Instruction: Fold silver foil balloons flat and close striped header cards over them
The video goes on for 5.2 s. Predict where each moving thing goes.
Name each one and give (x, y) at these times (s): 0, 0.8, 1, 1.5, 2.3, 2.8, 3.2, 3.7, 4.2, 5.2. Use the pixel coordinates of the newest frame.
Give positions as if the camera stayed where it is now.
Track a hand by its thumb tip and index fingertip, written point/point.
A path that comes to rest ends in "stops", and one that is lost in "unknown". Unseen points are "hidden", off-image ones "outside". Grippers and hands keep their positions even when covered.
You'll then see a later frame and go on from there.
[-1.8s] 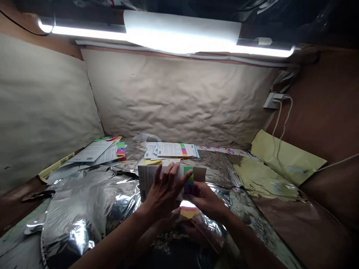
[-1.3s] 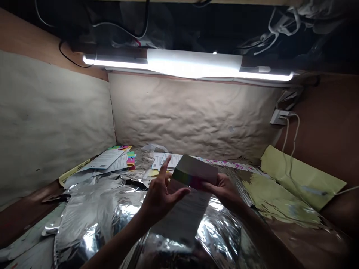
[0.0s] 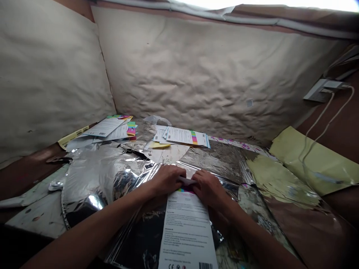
white header card with colorful stripes: (188, 228) (186, 231) (185, 236) (189, 234) (184, 234) (187, 241) (191, 248) (182, 227) (174, 209) (172, 207)
left hand: (179, 182)/(183, 180) (182, 181)/(187, 180) (182, 186)/(187, 187) (180, 194)/(189, 195) (182, 198)/(184, 187) (186, 182)/(186, 169) (183, 227)/(181, 203) (190, 185)/(185, 183) (188, 181)/(189, 179) (185, 182)/(187, 177)
right hand: (195, 184)/(194, 186) (191, 197)/(186, 190) (191, 196)/(189, 196) (195, 195)/(195, 198) (192, 195)/(190, 190) (189, 187)/(190, 192) (193, 188)/(193, 193) (193, 179)/(196, 183) (193, 174)/(188, 171) (191, 171)/(191, 170)

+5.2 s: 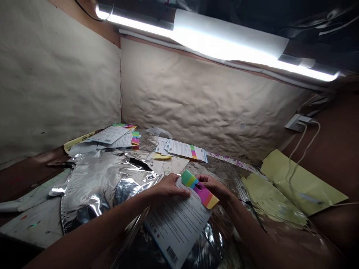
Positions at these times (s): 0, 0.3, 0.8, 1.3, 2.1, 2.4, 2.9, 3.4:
white header card with colorful stripes: (181, 217) (185, 203) (186, 162) (153, 143) (124, 127) (121, 129) (116, 124) (115, 127)
large silver foil balloon: (140, 213) (140, 213) (140, 213) (140, 213) (140, 213) (140, 213) (120, 178) (110, 172)
left hand: (191, 194)/(191, 190) (188, 181)/(188, 182) (174, 160)/(171, 154) unknown
right hand: (196, 183)/(194, 183) (208, 170)/(204, 170) (208, 171)/(203, 169) (202, 175)/(200, 170) (197, 183)/(193, 179) (180, 173)/(179, 177) (148, 138)/(150, 138) (182, 138)/(183, 142)

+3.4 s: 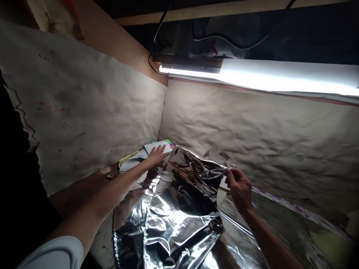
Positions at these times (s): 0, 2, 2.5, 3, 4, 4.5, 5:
large silver foil balloon: (182, 209) (221, 263) outside (233, 265) (249, 256) (236, 257) outside
left hand: (168, 159)/(172, 154) (135, 165)/(130, 159) (141, 185)/(141, 171) (157, 177)/(159, 167) unknown
right hand: (226, 169)/(224, 172) (275, 243)/(266, 232) (277, 253)/(265, 244) (286, 207)/(287, 212) outside unknown

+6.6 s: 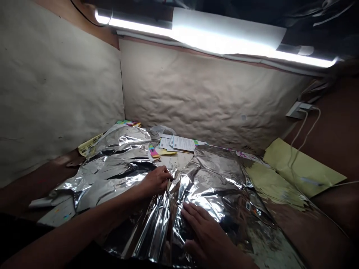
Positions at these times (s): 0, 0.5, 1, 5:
large silver foil balloon: (174, 198) (178, 203) (192, 199) (181, 199)
left hand: (168, 180)/(172, 179) (174, 198)/(166, 202) (192, 186)/(188, 189) (176, 190)/(173, 168)
right hand: (187, 244)/(181, 211) (189, 245)/(183, 212) (181, 257)/(199, 199) unknown

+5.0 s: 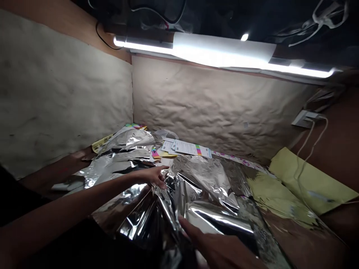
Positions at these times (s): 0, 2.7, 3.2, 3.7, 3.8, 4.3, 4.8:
large silver foil balloon: (174, 198) (191, 163) (185, 204) (187, 193) (188, 193) (186, 196) (186, 191)
left hand: (169, 188)/(171, 170) (180, 165)/(167, 136) (185, 200)/(186, 204) (187, 193)/(181, 192) (188, 188)/(182, 179) (197, 209)/(196, 187) (198, 176)/(199, 165)

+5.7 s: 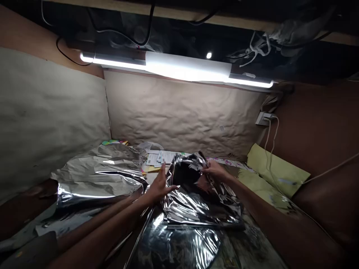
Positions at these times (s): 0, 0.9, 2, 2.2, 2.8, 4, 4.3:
large silver foil balloon: (177, 198) (179, 207) (182, 220) (178, 218) (181, 215) (172, 216) (174, 220)
left hand: (177, 186)/(167, 162) (180, 213)/(179, 224) (181, 232)/(194, 226) unknown
right hand: (199, 168)/(204, 169) (219, 226)/(219, 233) (229, 245)/(221, 245) (221, 211)/(223, 221) (226, 212)/(224, 201) (204, 225)/(200, 204) (212, 231)/(209, 209)

